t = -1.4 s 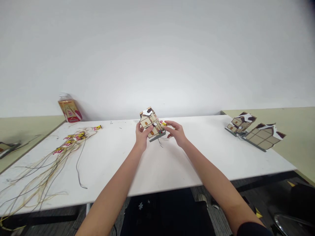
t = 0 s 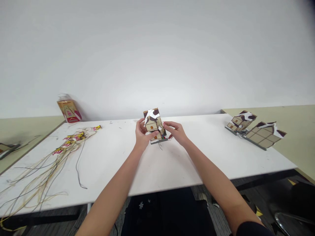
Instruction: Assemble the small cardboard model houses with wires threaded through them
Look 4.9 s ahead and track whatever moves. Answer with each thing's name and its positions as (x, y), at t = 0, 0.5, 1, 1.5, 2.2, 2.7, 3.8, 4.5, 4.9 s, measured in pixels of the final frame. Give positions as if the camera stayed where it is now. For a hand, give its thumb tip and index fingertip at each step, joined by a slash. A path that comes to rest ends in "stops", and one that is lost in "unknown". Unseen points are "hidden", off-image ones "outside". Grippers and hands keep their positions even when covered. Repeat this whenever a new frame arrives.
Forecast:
cardboard model house with snowy roof: (155, 126) (155, 127) (155, 129) (154, 128) (146, 124) (152, 127) stops
small red, white and yellow piece with wire: (164, 127) (163, 128) (163, 130) (164, 130) (154, 123) (161, 128) stops
left hand: (158, 133)/(145, 120) (158, 135)/(146, 118) (158, 135)/(149, 120) (157, 133)/(153, 124) (143, 124)/(145, 119) (152, 129)/(151, 124) (155, 131)/(150, 122) (156, 134)/(152, 123) (155, 134)/(151, 123)
right hand: (164, 126)/(161, 124) (163, 128)/(161, 125) (162, 130)/(161, 128) (163, 130)/(163, 129) (169, 124)/(174, 117) (161, 129)/(160, 124) (161, 127)/(160, 126) (162, 131)/(162, 128) (162, 131)/(162, 129)

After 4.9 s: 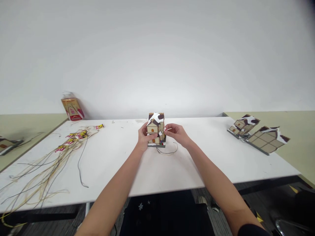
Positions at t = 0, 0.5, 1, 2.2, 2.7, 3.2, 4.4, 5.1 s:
cardboard model house with snowy roof: (156, 130) (157, 130) (156, 131) (156, 130) (156, 130) (155, 130) (161, 127) (158, 110)
small red, white and yellow piece with wire: (165, 131) (166, 132) (165, 132) (165, 131) (165, 132) (164, 131) (166, 132) (158, 119)
left hand: (158, 135)/(154, 124) (158, 136)/(154, 122) (157, 136)/(155, 125) (158, 135)/(154, 123) (158, 135)/(154, 124) (157, 132)/(154, 124) (156, 128)/(158, 121) (157, 123)/(152, 99)
right hand: (165, 132)/(165, 130) (165, 133)/(166, 131) (165, 133)/(166, 131) (164, 133)/(164, 130) (164, 134)/(163, 129) (163, 131)/(162, 128) (164, 129)/(165, 122) (158, 124)/(161, 104)

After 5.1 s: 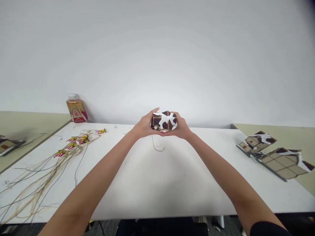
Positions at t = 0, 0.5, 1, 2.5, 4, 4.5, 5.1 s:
cardboard model house with snowy roof: (164, 121) (163, 128) (165, 127) (168, 121) hidden hidden hidden
left hand: (163, 136)/(158, 108) (158, 131)/(161, 120) (163, 141)/(161, 120) (170, 135)/(163, 117) unknown
right hand: (164, 136)/(168, 115) (166, 132)/(166, 120) (165, 139)/(167, 122) (167, 132)/(170, 116) (184, 147)/(188, 132) (187, 146)/(188, 135) (190, 145)/(190, 137)

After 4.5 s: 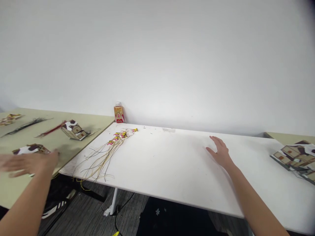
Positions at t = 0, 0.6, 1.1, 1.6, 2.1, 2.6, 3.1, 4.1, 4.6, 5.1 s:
cardboard model house with snowy roof: (308, 170) (308, 170) (308, 170) (308, 170) (308, 170) (301, 169) (237, 147) (177, 131) (181, 133) (183, 134)
small red, white and yellow piece with wire: hidden hidden hidden (211, 162) (251, 170) (275, 187) (247, 177) (211, 164) hidden hidden
right hand: (208, 147)/(210, 137) (211, 146)/(212, 138) (208, 146)/(205, 144) (216, 130)/(208, 131) (307, 158)/(295, 156) (306, 170)/(314, 177) (243, 144)/(248, 155) (205, 131)/(198, 134) (209, 131)/(204, 135) (202, 133)/(198, 136)

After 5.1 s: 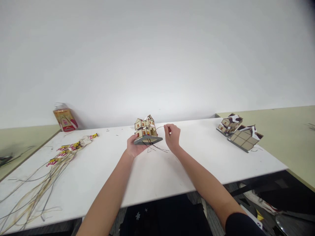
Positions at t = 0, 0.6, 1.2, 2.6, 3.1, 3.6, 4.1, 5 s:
cardboard model house with snowy roof: (147, 130) (147, 131) (147, 131) (141, 128) (141, 127) (144, 128) stops
left hand: (139, 134)/(150, 129) (139, 133)/(148, 130) (140, 133)/(149, 130) (129, 130)/(143, 125) (130, 129)/(142, 125) (143, 136)/(148, 127) (144, 138)/(148, 127) (144, 138)/(149, 127)
right hand: (166, 126)/(164, 129) (157, 140)/(153, 137) (154, 138)/(152, 133) unknown

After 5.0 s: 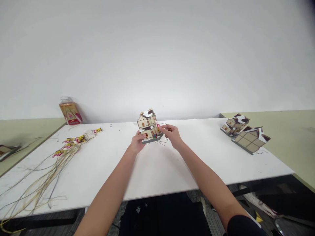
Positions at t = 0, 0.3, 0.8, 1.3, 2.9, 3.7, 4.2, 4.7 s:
cardboard model house with snowy roof: (149, 126) (150, 127) (151, 129) (151, 129) (150, 130) (117, 121) (30, 155) outside
small red, white and yellow piece with wire: (159, 128) (159, 129) (160, 131) (159, 130) (158, 132) (128, 124) hidden hidden
left hand: (147, 135)/(152, 124) (147, 136)/(152, 125) (149, 138)/(151, 128) (148, 138)/(155, 128) (142, 138)/(153, 128) (122, 130)/(118, 121) unknown
right hand: (159, 128)/(160, 129) (160, 127)/(160, 129) (160, 129)/(163, 132) (159, 129)/(163, 130) (159, 132)/(157, 124) (162, 129)/(161, 122) (161, 129)/(161, 124) (162, 129)/(163, 124)

